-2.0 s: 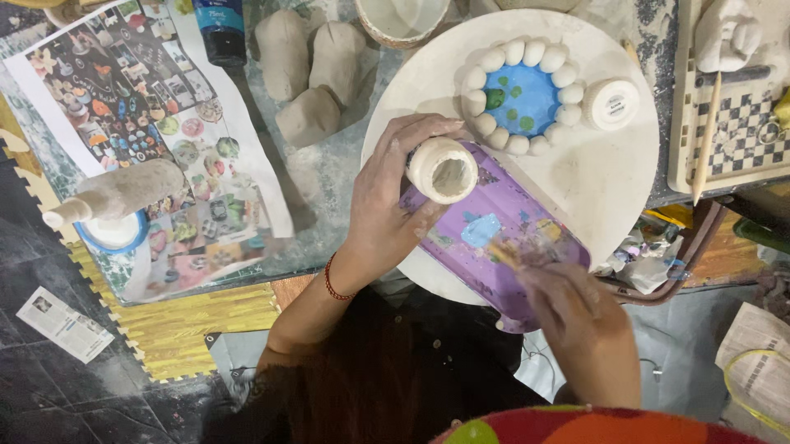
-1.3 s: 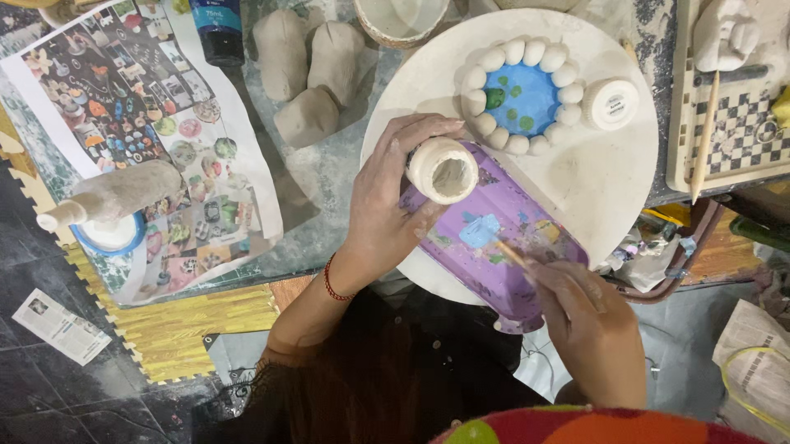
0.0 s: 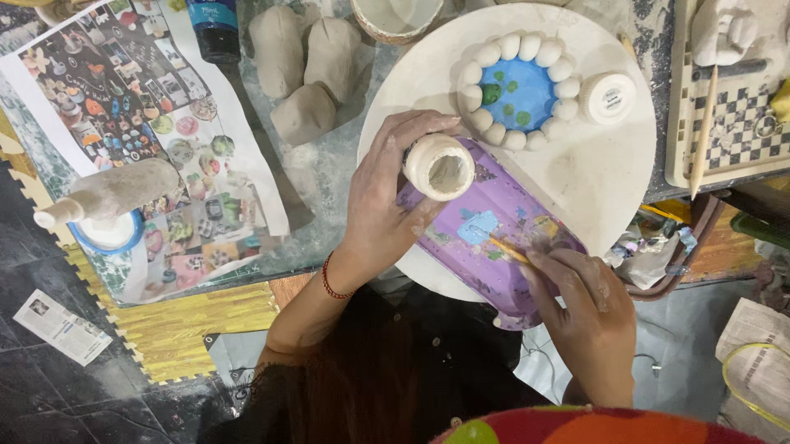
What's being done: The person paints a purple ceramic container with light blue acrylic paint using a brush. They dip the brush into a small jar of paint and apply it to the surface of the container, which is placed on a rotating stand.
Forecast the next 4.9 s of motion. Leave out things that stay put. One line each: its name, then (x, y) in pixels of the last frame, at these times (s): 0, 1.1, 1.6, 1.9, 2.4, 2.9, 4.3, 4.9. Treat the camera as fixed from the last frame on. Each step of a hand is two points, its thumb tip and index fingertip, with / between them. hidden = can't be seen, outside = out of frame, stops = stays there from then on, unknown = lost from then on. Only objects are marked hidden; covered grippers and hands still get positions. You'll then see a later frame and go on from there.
right hand: (527, 269)/(538, 255) (525, 266)/(527, 251) (525, 265)/(531, 262) (521, 271)/(532, 270) (522, 274)/(527, 263) (521, 272)/(522, 256) (524, 276)/(524, 262) (526, 270)/(530, 260)

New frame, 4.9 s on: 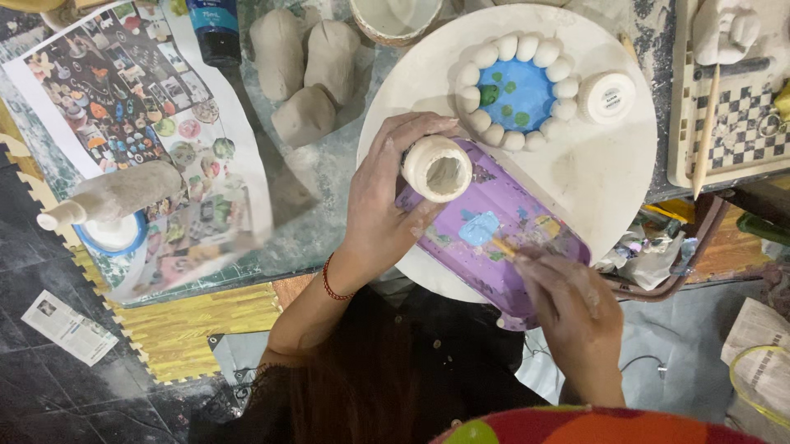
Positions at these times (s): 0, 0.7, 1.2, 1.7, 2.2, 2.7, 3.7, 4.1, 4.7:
small white paint jar: (437, 169) (436, 168) (434, 168) (388, 171) (394, 165) (376, 220) (356, 166) (342, 108) (342, 108)
white jar lid: (607, 97) (607, 97) (607, 97) (607, 97) (626, 72) (401, 234) (351, 163) (334, 107) (334, 107)
yellow-handled paintbrush: (518, 257) (521, 252) (517, 262) (526, 276) (563, 301) stops
left hand: (454, 192)/(439, 130) (456, 190)/(439, 129) (452, 188)/(435, 130) (439, 181)/(404, 122) (414, 194)/(379, 135) (387, 264)/(391, 191) (371, 198)/(339, 138) outside unknown
right hand: (525, 271)/(529, 260) (525, 263)/(529, 252) (523, 272)/(529, 259) (542, 267)/(567, 244) (609, 101)/(647, 41) (471, 258)/(399, 205) unknown

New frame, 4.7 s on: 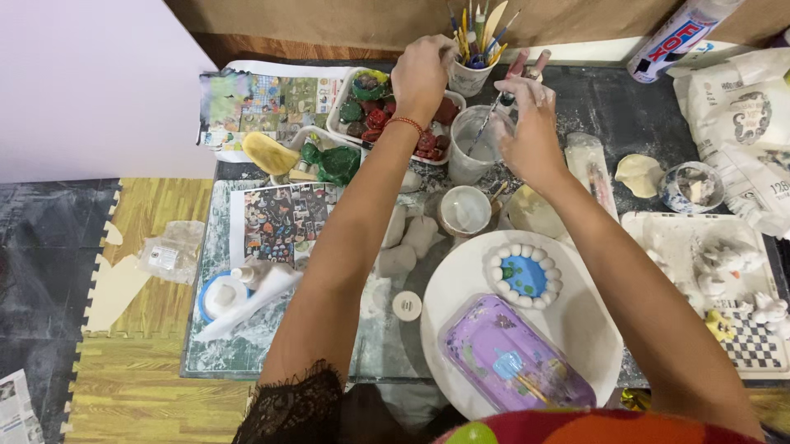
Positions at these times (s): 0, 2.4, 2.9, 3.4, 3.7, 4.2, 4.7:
blue-handled paintbrush: hidden hidden hidden (563, 77) (535, 102) (493, 140) (571, 171)
right hand: (496, 120)/(500, 84) outside unknown

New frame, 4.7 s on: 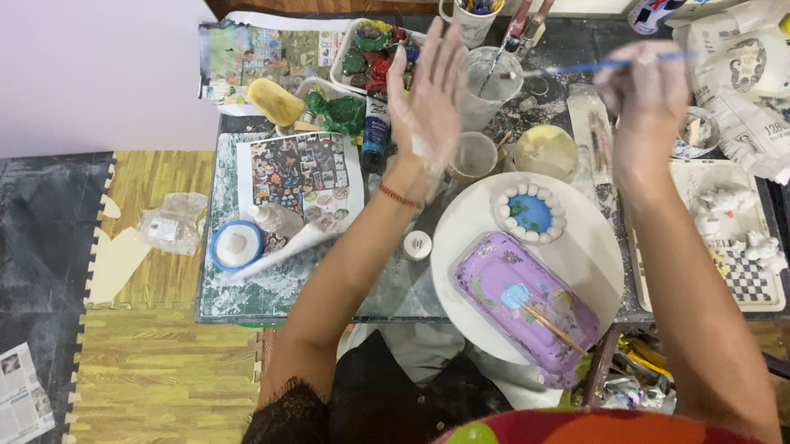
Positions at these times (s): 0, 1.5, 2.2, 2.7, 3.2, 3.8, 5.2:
blue-handled paintbrush: (599, 65) (632, 361) (619, 425) (656, 407) (662, 411) (598, 351) (557, 367)
purple container: (526, 301) (526, 301) (526, 301) (526, 301) (526, 301) (505, 339) (513, 355)
left hand: (397, 53)/(438, 17) (479, 262)/(564, 258) (562, 337)/(577, 326) (517, 290)/(492, 307) (512, 331)/(519, 321) (469, 297)/(475, 278) (464, 291)/(477, 264)
right hand: (643, 53)/(623, 74) (696, 382)/(714, 361) outside (685, 419)/outside (679, 417)/(720, 423) (633, 352)/(626, 353) (574, 371)/(564, 369)

